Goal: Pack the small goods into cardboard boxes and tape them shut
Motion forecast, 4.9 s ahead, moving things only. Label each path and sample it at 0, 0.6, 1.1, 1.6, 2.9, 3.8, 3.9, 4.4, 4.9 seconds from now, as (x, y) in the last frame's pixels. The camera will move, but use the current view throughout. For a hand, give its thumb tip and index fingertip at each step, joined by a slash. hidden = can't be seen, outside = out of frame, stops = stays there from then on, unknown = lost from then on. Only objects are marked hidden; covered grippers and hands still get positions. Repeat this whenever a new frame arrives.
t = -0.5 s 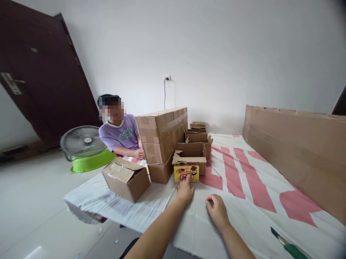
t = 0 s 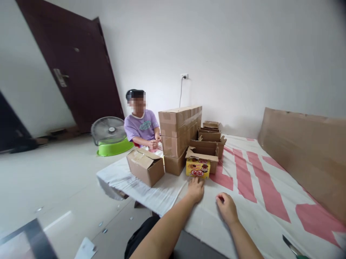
small brown cardboard box: (145, 166) (145, 168) (160, 178) (200, 202) (213, 217) (212, 221) (212, 219) (210, 218) (215, 218)
green utility knife: (294, 250) (294, 250) (294, 250) (294, 250) outside (268, 201) (233, 201) (243, 204) (254, 217)
left hand: (203, 188)/(203, 180) (150, 176)/(146, 163) (157, 187)/(158, 176) (218, 247)/(212, 213) (194, 192)/(193, 194) (195, 190)/(194, 195) (195, 190)/(194, 195) (197, 192)/(196, 196) (203, 197)/(202, 200)
right hand: (217, 198)/(217, 199) (217, 198)/(216, 200) (217, 198)/(216, 200) (219, 192)/(218, 187) outside/(302, 250) (273, 201)/(264, 191) (240, 201)/(231, 193) (233, 207)/(229, 206) (244, 214)/(236, 209)

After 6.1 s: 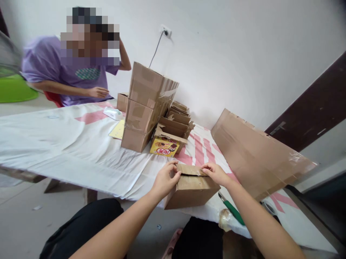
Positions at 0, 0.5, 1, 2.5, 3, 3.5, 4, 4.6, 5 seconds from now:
left hand: (179, 172)/(177, 175) (179, 172)/(177, 175) (179, 171)/(177, 174) (187, 179)/(183, 184) (186, 176)/(181, 184) stops
right hand: (204, 170)/(202, 170) (206, 171)/(208, 175) (223, 213)/(223, 216) (228, 191)/(227, 190) (205, 178)/(202, 180) (200, 179)/(199, 179) (200, 168)/(201, 169) (196, 171)/(193, 171) (191, 183)/(188, 184)

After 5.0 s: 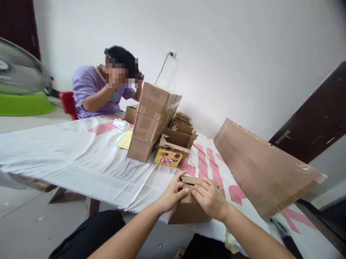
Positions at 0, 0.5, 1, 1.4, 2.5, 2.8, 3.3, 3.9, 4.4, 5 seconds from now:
left hand: (189, 189)/(184, 195) (190, 191)/(186, 196) (190, 189)/(185, 195) (191, 187)/(187, 194) (185, 183)/(183, 189) (185, 185)/(183, 190) stops
right hand: (194, 195)/(192, 196) (200, 185)/(198, 188) (237, 231)/(231, 231) (242, 234)/(233, 233) (200, 194)/(198, 186) (199, 193)/(196, 188) (200, 186)/(198, 190) (201, 188)/(199, 189) (205, 191)/(202, 190) (201, 191)/(200, 194)

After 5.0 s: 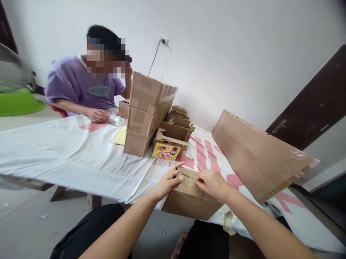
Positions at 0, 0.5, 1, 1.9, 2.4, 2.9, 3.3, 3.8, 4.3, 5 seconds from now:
right hand: (199, 181)/(198, 184) (197, 183)/(197, 185) (197, 183)/(197, 185) (197, 182)/(197, 184) (199, 183)/(197, 184) (194, 185)/(192, 182) (202, 179)/(200, 181) (197, 181)/(197, 180) (225, 182)/(225, 185) (233, 227)/(225, 221)

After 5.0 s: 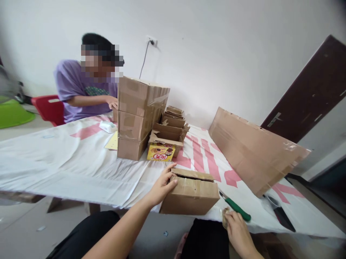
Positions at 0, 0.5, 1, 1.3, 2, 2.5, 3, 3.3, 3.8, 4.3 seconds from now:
small brown cardboard box: (190, 192) (195, 197) (188, 185) (190, 182) (190, 179) (195, 193) (183, 173) (169, 163) (183, 173) (183, 173)
red snack packet: hidden hidden hidden hidden hidden (190, 188) (195, 159) (216, 139) (204, 134) (191, 178)
left hand: (178, 180)/(176, 183) (185, 199)/(179, 206) (185, 202)/(185, 195) (185, 201)/(184, 189) (183, 201)/(178, 168) (176, 203)/(171, 171) (162, 180)/(163, 169) (148, 169)/(143, 160) (198, 126)/(197, 130) (185, 187)/(180, 168)
right hand: (231, 222)/(223, 217) (230, 192)/(225, 190) (194, 190)/(195, 182) (203, 183)/(202, 174) (179, 186)/(171, 170) (200, 194)/(197, 193) (202, 166)/(200, 163) (216, 148)/(213, 147) (215, 139)/(213, 131) (197, 185)/(212, 168)

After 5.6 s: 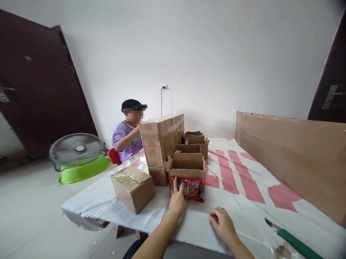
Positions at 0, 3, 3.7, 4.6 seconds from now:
green utility knife: (291, 240) (291, 240) (280, 233) (215, 186)
red snack packet: (188, 189) (186, 169) stops
small cardboard box with heavily taped top: (133, 188) (209, 204) (208, 203) (206, 203)
left hand: (184, 197)/(185, 183) (180, 189)/(183, 190) (185, 190)/(188, 190) (184, 190)/(186, 193)

